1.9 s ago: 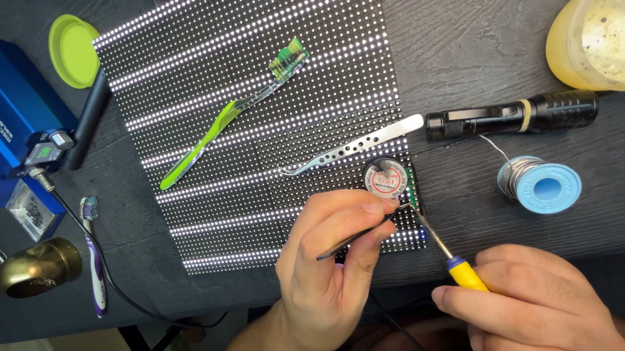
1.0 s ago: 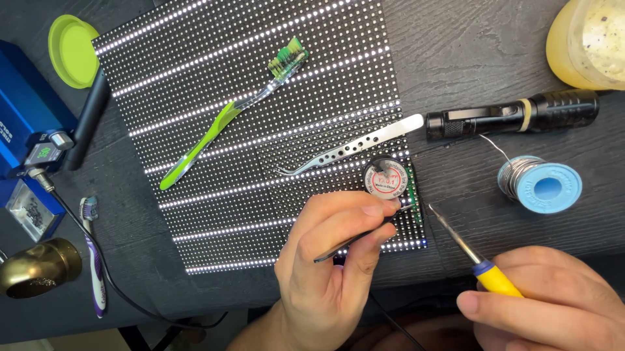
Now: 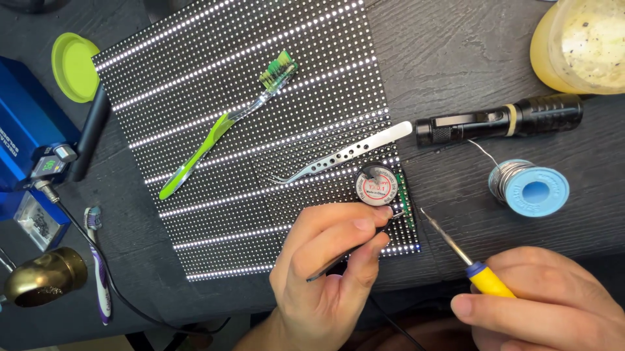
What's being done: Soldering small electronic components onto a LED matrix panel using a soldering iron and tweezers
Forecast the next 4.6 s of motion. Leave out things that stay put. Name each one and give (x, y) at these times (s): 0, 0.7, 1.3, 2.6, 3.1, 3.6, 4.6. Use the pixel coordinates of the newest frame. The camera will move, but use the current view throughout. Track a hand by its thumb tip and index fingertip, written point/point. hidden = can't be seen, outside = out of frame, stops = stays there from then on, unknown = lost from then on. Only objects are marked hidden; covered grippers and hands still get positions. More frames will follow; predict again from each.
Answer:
right hand: (475, 322)/(459, 299) (476, 319)/(459, 299) (489, 330)/(458, 302) (495, 337)/(460, 300) (491, 337)/(460, 300) stops

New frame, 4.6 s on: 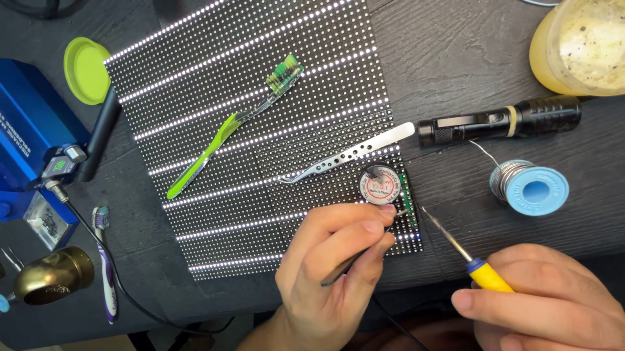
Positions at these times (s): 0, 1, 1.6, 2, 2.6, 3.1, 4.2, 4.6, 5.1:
yellow and blue soldering iron: (488, 278) (490, 278) (488, 277) (489, 278) (527, 290) (566, 315) (566, 317) (542, 296) (532, 290)
black tweezers: (358, 254) (360, 255) (359, 255) (345, 254) (317, 315) outside (376, 321) (381, 306) (378, 304)
left hand: (383, 243)/(369, 227) (386, 245)/(372, 229) (385, 244)/(371, 230) (367, 242)/(350, 233) (340, 305)/(315, 285) outside (400, 305)/(381, 327) (404, 288)/(390, 303) (400, 286)/(390, 301)
right hand: (489, 329)/(463, 292) (499, 335)/(464, 293) (499, 333)/(462, 293) (493, 332)/(474, 302) outside outside outside outside outside

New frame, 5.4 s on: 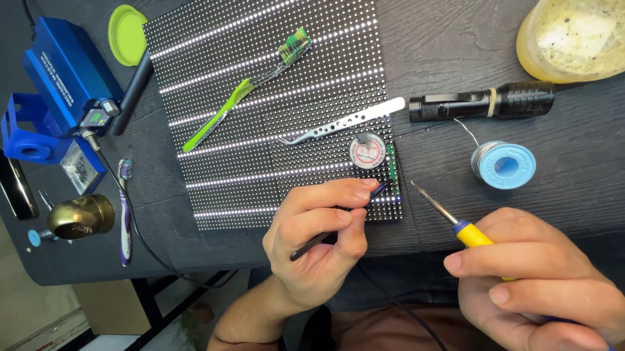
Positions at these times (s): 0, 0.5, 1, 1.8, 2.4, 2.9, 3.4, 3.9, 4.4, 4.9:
yellow and blue soldering iron: (474, 237) (473, 238) (472, 237) (470, 238) (469, 240) (460, 235) (447, 229) stops
black tweezers: (337, 224) (337, 225) (336, 225) (334, 227) (319, 240) (319, 234) (314, 221) (317, 215) (308, 224) (314, 227)
left hand: (360, 214)/(346, 221) (360, 215)/(344, 222) (360, 216)/(343, 222) (357, 217)/(341, 224) (328, 254)/(323, 225) (320, 255)/(317, 228) (327, 219)/(304, 208) (329, 217)/(309, 209) (315, 226)/(304, 215) (331, 228)/(317, 224)
right hand: outside/(510, 299) outside/(509, 299) outside/(508, 299) outside/(509, 300) outside/(507, 298) (563, 341)/(491, 292) (545, 331)/(480, 286) (547, 329)/(480, 286) (532, 319)/(477, 280) (538, 322)/(479, 284)

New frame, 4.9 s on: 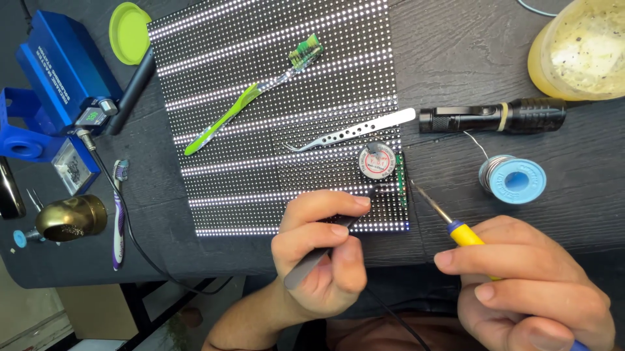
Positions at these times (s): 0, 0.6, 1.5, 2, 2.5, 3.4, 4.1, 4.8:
yellow and blue soldering iron: (467, 238) (496, 265) outside outside outside outside hidden hidden
black tweezers: (330, 237) (347, 258) outside outside outside hidden (322, 257) (326, 216)
silver perforated curved tweezers: (354, 131) (354, 131) (354, 131) (354, 131) (339, 125) hidden (501, 178) (453, 189)
left hand: (348, 238)/(334, 233) (363, 259)/(359, 263) outside outside outside outside (351, 235)/(341, 234) (353, 196)/(340, 197)
right hand: (565, 341)/(497, 298) outside/(518, 319) outside outside/(265, 325) (276, 272)/(272, 245) unknown

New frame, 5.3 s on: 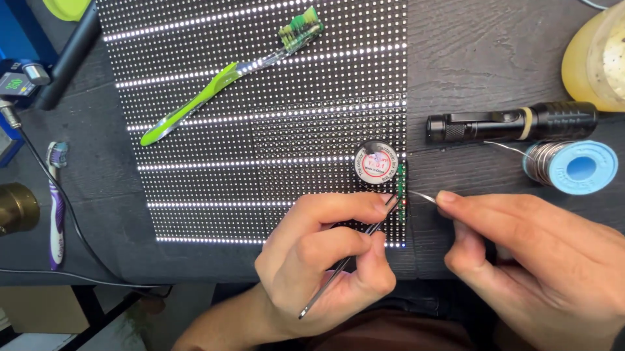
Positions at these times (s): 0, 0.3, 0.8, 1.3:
black tweezers: (350, 255) (357, 253) (365, 253) (370, 252)
left hand: (376, 225)/(364, 243) (382, 222)/(369, 240) (391, 221)/(377, 237) (395, 227)/(380, 238)
right hand: (459, 209)/(449, 194) (462, 208)/(448, 192) (471, 205)/(452, 192) (474, 202)/(456, 193)

